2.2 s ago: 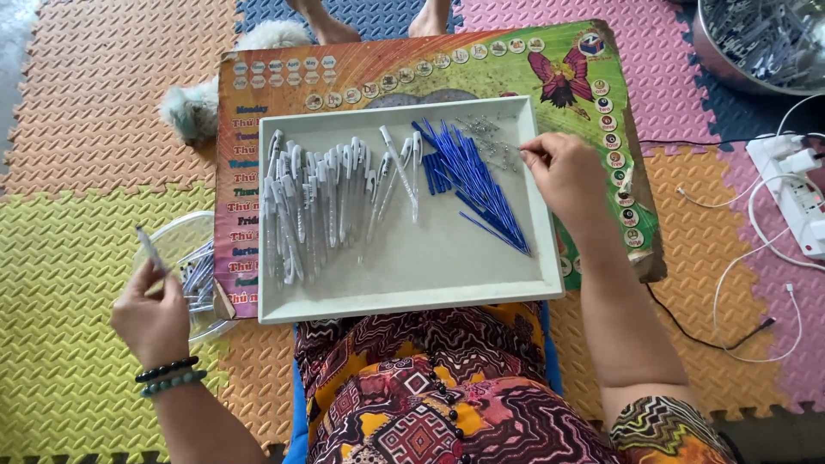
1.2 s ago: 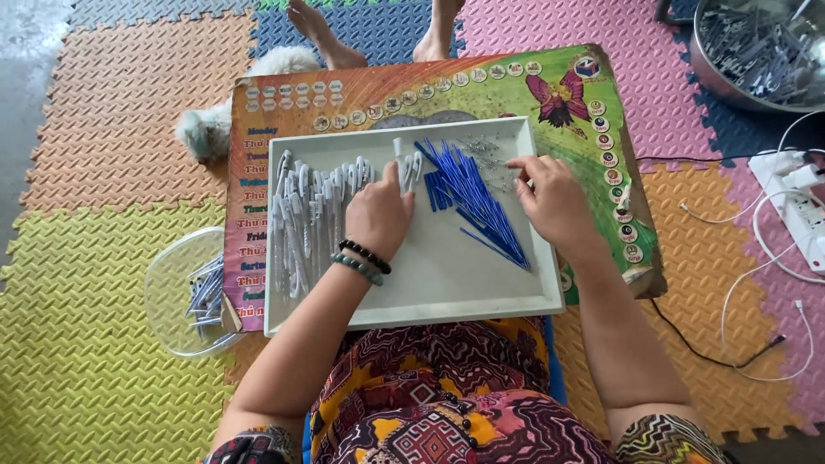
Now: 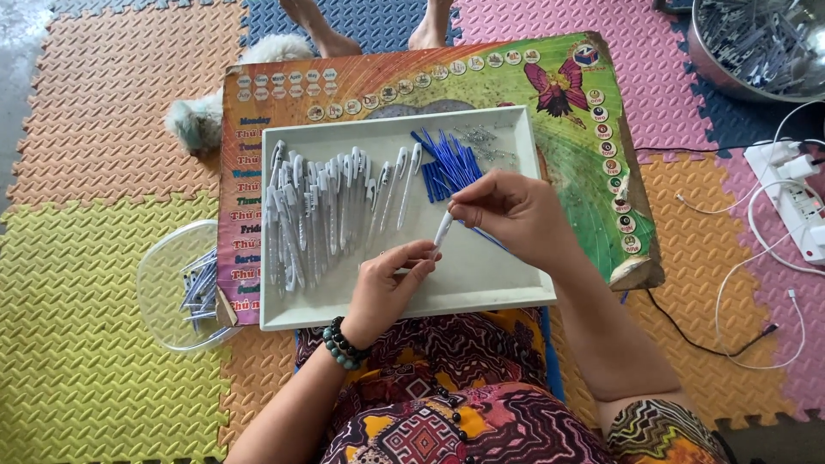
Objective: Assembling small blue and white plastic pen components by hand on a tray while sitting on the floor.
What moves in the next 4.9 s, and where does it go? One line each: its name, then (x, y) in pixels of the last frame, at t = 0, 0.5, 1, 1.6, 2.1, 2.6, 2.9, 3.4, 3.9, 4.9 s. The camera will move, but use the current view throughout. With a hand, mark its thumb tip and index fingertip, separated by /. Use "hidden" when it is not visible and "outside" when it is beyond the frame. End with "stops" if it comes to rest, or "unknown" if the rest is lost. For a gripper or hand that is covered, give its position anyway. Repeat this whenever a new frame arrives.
thin blue ink refill: (479, 230) (471, 226) (471, 208) (470, 176) hidden hidden hidden hidden hidden hidden
right hand: (455, 214)/(459, 199) (469, 212)/(471, 211) (459, 221)/(464, 217) (492, 144)/(504, 121) (436, 212)/(436, 199) (464, 205)/(466, 200) (457, 216)/(458, 197) (458, 199)/(453, 177) (450, 170)/(457, 158) (448, 186)/(454, 175)

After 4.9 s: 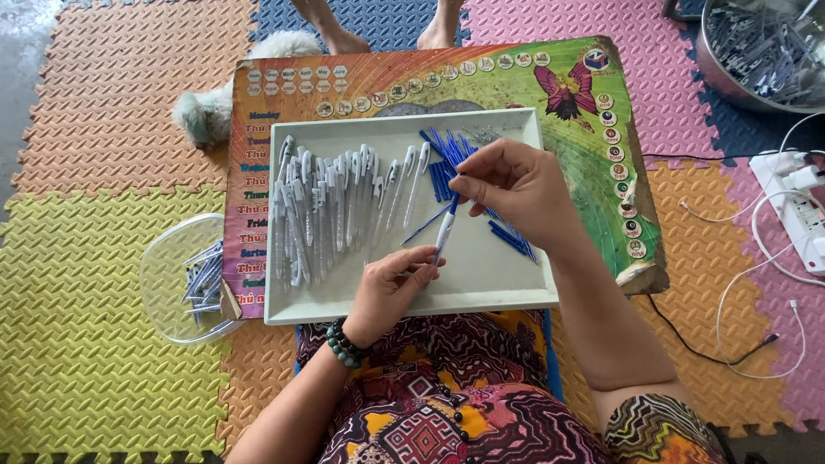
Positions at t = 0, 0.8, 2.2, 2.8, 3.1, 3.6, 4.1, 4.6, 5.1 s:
right hand: (459, 185)/(465, 173) (456, 188)/(460, 177) (453, 179)/(458, 173) (450, 188)/(443, 184) (448, 196)/(446, 198) (452, 195)/(458, 207) (456, 190)/(450, 193) (452, 194)/(456, 204) (452, 195)/(461, 205)

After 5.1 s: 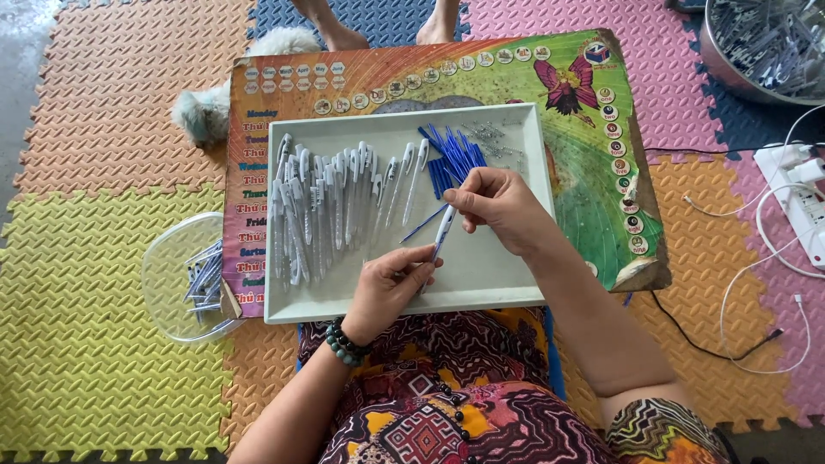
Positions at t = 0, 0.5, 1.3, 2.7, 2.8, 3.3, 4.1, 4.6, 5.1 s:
white pen barrel: (441, 235) (184, 215) hidden hidden hidden hidden hidden hidden hidden
white pen barrel: (415, 180) (415, 180) (415, 180) (451, 232) (452, 233) (443, 226) stops
thin blue ink refill: hidden hidden hidden hidden hidden hidden (494, 149) (469, 175) hidden
left hand: (428, 265)/(432, 246) (202, 256)/(188, 234) (404, 206)/(403, 190) (440, 266)/(442, 250) (440, 267)/(442, 250) (439, 264)/(437, 247) stops
right hand: (451, 193)/(461, 204) (533, 156)/(535, 154) (503, 178)/(512, 167) (472, 198)/(477, 188) (469, 206)/(472, 194) (460, 193)/(461, 191) (490, 154)/(533, 97) (464, 190)/(480, 144) (501, 239)/(503, 234)

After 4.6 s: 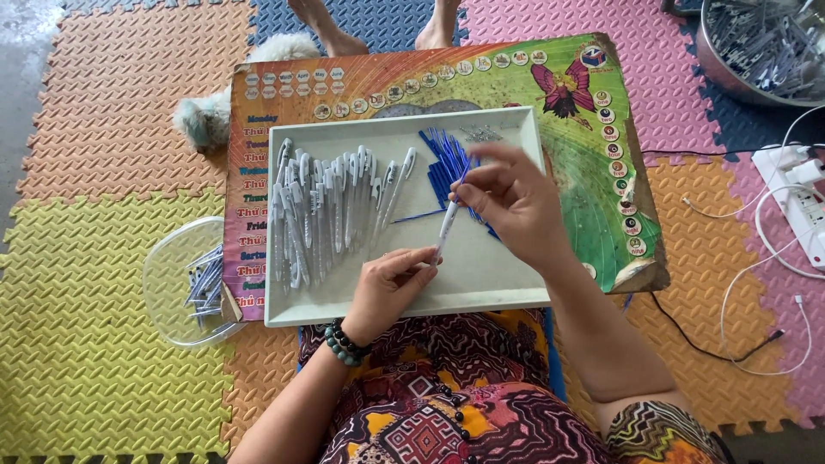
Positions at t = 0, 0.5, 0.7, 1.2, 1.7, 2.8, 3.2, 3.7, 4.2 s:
short blue pen plunger: (497, 234) (493, 233) (508, 217) (470, 176) (459, 185) hidden hidden hidden hidden
right hand: (460, 193)/(475, 147) (498, 241)/(500, 236) (484, 221)/(483, 212) (476, 167)/(483, 149) (464, 180)/(464, 164) (459, 188)/(459, 184) (455, 190)/(456, 190) (453, 192)/(460, 194) (448, 193)/(458, 197)

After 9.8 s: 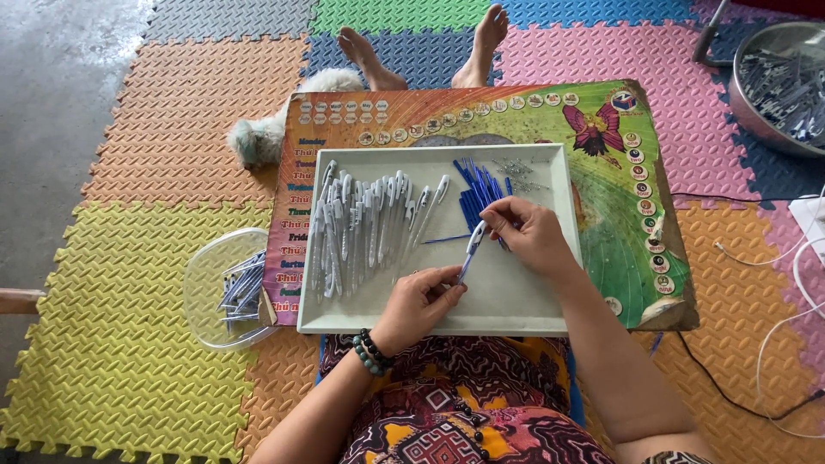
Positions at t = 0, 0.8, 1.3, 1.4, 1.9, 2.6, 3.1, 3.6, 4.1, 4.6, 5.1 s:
white pen barrel: (470, 250) (473, 250) (474, 250) (474, 250) (475, 252) (476, 251) (475, 252) (474, 252) (462, 258) (201, 277) hidden
left hand: (458, 289)/(460, 270) (460, 291)/(461, 271) (459, 292)/(463, 268) (459, 293)/(463, 269) (459, 292)/(463, 268) (461, 290)/(463, 269) (462, 298)/(465, 271) (462, 298)/(465, 270) (447, 295)/(455, 267) (213, 305)/(205, 289) (344, 246)/(346, 208)
right hand: (488, 215)/(484, 220) (492, 212)/(489, 217) (494, 214)/(490, 220) (493, 214)/(490, 220) (494, 216)/(491, 220) (492, 217)/(489, 218) (491, 223)/(490, 221) (490, 222)/(489, 221) (512, 209)/(508, 213) (552, 195)/(554, 192) (541, 208)/(547, 204)

